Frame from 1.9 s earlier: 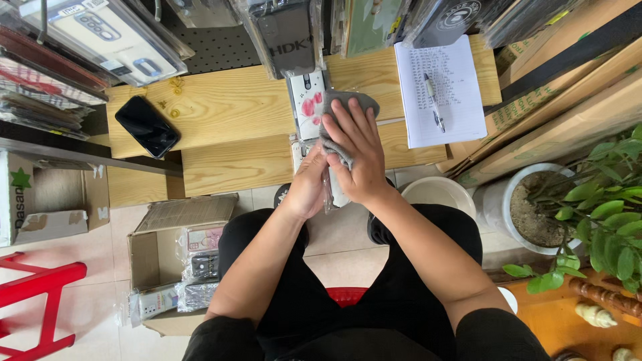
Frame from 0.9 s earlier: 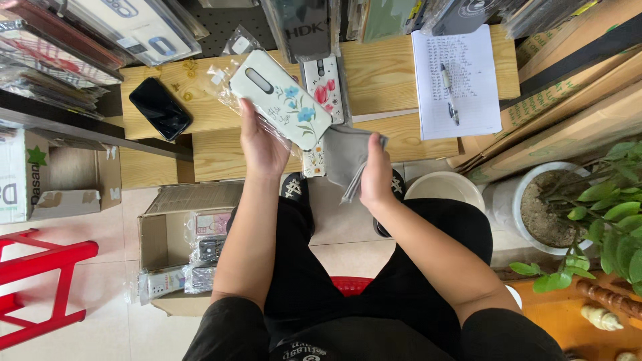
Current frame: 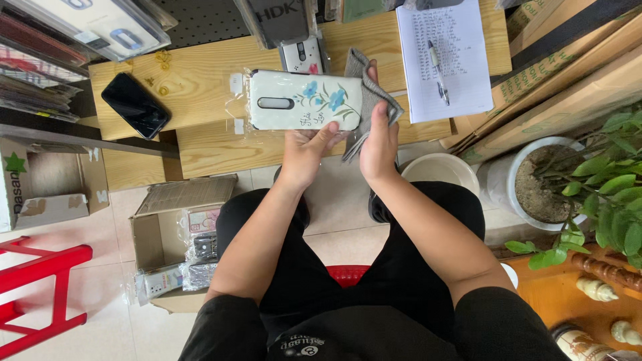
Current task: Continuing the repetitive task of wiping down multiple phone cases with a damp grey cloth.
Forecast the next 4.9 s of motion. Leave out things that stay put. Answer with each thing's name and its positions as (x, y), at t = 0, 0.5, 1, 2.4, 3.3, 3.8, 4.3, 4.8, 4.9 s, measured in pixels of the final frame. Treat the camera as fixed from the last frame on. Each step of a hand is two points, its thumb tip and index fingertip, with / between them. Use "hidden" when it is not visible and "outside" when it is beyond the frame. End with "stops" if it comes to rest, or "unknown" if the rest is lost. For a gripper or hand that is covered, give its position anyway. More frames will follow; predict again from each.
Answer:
white blue-flower phone case in clear sleeve: (305, 101) (264, 89) (290, 95) (334, 115) (312, 92) (252, 92) (301, 123) (330, 143) (325, 160)
grey cloth: (367, 100) (331, 147) (356, 133) (378, 110) (322, 123) (307, 154) (359, 125) (344, 111) (322, 112)
left hand: (337, 129)/(337, 113) (300, 109)/(305, 119) (301, 135)/(295, 99) (329, 153)/(334, 115) (287, 110)/(320, 101) (214, 94)/(240, 63) (265, 107)/(320, 97) (322, 118)/(330, 90) (320, 112)/(327, 91)
right hand: (383, 108)/(374, 76) (344, 141)/(340, 136) (368, 148)/(339, 119) (398, 111)/(384, 110) (305, 166)/(292, 138) (313, 176)/(296, 170) (379, 137)/(362, 124) (353, 139)/(332, 100) (334, 156)/(312, 115)

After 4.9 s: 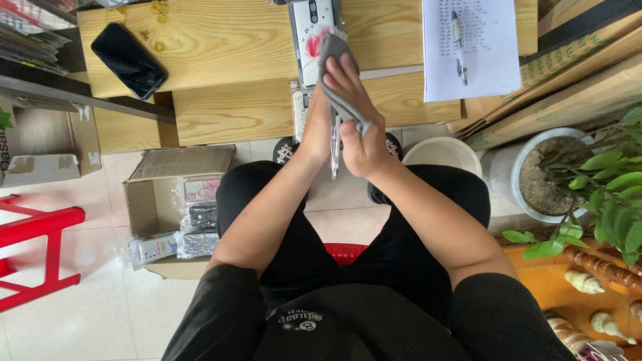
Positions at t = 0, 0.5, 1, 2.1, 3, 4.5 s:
white blue-flower phone case in clear sleeve: (334, 135) (297, 81) (292, 89) (277, 84) (299, 48) (342, 120)
grey cloth: (339, 80) (310, 130) (356, 130) (303, 142) (362, 114) (357, 76)
left hand: (334, 81)/(342, 59) (276, 57)/(300, 80) (269, 55)/(297, 74) (230, 49)/(258, 32) (308, 69)/(302, 84) (350, 109)/(353, 75)
right hand: (349, 130)/(328, 83) (324, 178)/(295, 143) (401, 125)/(382, 115) (307, 195)/(283, 167) (381, 112)/(371, 113) (355, 110)/(349, 73)

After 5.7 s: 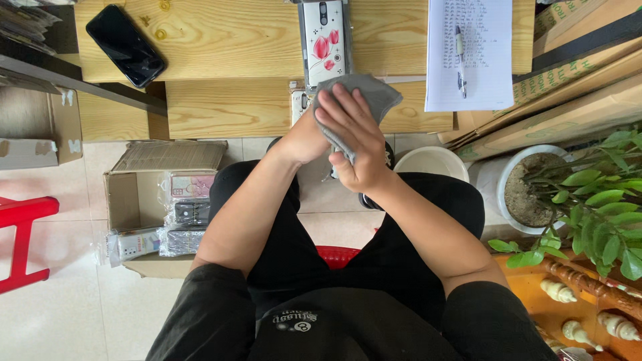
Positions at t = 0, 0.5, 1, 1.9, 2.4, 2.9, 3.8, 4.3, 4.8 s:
white blue-flower phone case in clear sleeve: (334, 160) (355, 129) (340, 161) (341, 138) (341, 109) (339, 97) (349, 124) (344, 149) (348, 140)
grey cloth: (356, 104) (403, 83) (359, 97) (366, 89) (377, 91) (397, 87) (396, 82) (356, 87) (359, 110)
left hand: (361, 121)/(369, 97) (354, 113)/(356, 69) (359, 124)/(369, 98) (357, 101)/(364, 97) (340, 89)/(329, 77) (334, 83)/(338, 57) (345, 106)/(352, 68) (355, 123)/(362, 103) (349, 103)/(354, 81)
right hand: (338, 170)/(316, 115) (417, 120)/(409, 84) (345, 150)/(321, 110) (354, 140)/(336, 99) (395, 117)/(376, 104) (425, 102)/(416, 105) (410, 89)/(395, 80) (356, 134)/(335, 101) (404, 133)/(377, 117)

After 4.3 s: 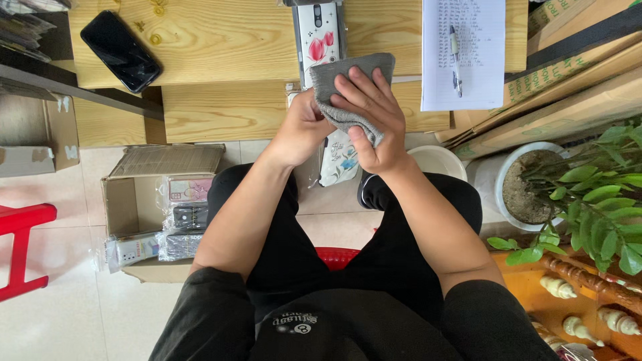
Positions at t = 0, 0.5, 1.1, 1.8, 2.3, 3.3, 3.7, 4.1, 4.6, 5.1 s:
white blue-flower phone case in clear sleeve: (341, 150) (344, 141) (335, 142) (333, 121) (330, 146) (336, 138) (324, 64) (288, 57) (304, 75) (298, 76)
grey cloth: (351, 88) (355, 111) (347, 104) (395, 87) (347, 89) (347, 77) (329, 99) (327, 132) (354, 118) (316, 122)
left hand: (352, 124)/(357, 104) (345, 104)/(350, 82) (345, 111)/(345, 63) (330, 102)/(321, 50) (345, 101)/(344, 65) (320, 77)/(334, 76) (283, 60)/(308, 41) (217, 43)/(234, 17) (238, 53)/(258, 34) (268, 76)/(310, 67)
right hand: (352, 135)/(331, 103) (401, 133)/(374, 117) (348, 135)/(330, 106) (427, 81)/(415, 101) (346, 135)/(327, 99) (343, 123)/(331, 89) (309, 143)/(298, 118) (317, 152)/(318, 136) (359, 100)/(354, 97) (297, 178)/(288, 145)

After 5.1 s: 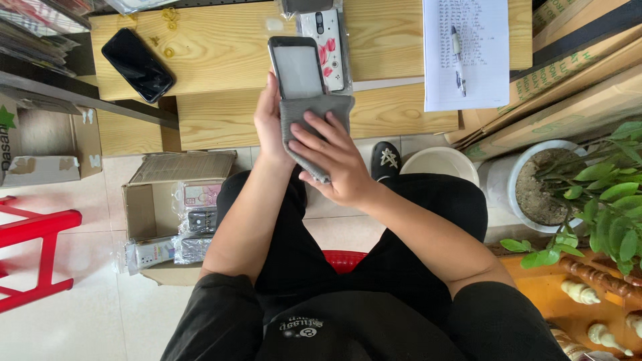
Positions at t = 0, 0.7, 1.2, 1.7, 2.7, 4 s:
white blue-flower phone case in clear sleeve: (299, 82) (342, 149) (308, 74) (324, 64) (335, 161) (337, 139)
grey cloth: (316, 125) (356, 79) (376, 45) (310, 103) (328, 91) (348, 92)
left hand: (270, 84)/(310, 73) (343, 111)/(356, 81) (283, 66)/(291, 27) (297, 103)/(315, 85) (350, 124)/(354, 119) (342, 115)/(344, 73)
right hand: (299, 180)/(290, 148) (348, 104)/(349, 53) (378, 65)/(366, 40) (294, 157)/(287, 105) (336, 138)/(318, 96) (355, 129)/(344, 86)

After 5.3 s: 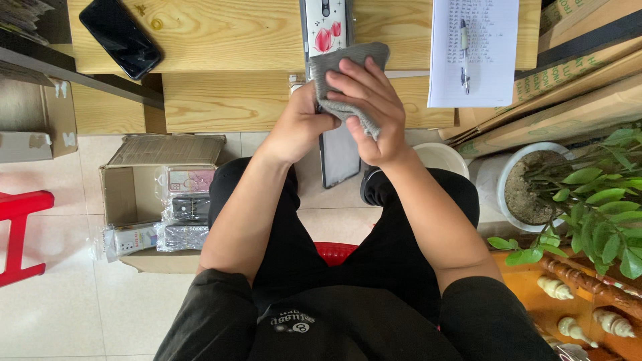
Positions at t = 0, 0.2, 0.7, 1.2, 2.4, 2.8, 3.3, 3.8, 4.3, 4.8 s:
white blue-flower phone case in clear sleeve: (340, 148) (338, 156) (339, 148) (330, 123) (345, 159) (343, 159) (342, 146) (349, 137) (339, 118) (317, 107)
grey cloth: (347, 82) (348, 87) (360, 86) (387, 84) (343, 88) (350, 91) (364, 87) (378, 69) (387, 72) (353, 95)
left hand: (347, 121)/(354, 103) (343, 127)/(346, 111) (336, 133)/(344, 79) (325, 114)/(334, 50) (358, 112)/(365, 84) (355, 125)/(366, 101) (334, 129)/(349, 68) (351, 131)/(362, 71) (339, 112)/(343, 49) (311, 94)/(300, 32)
right hand: (351, 120)/(328, 100) (347, 131)/(325, 104) (373, 117)/(348, 95) (412, 73)/(413, 80) (348, 125)/(329, 100) (350, 128)/(329, 106) (371, 112)/(353, 86) (375, 87)/(379, 49) (400, 93)/(389, 56) (342, 103)/(337, 79)

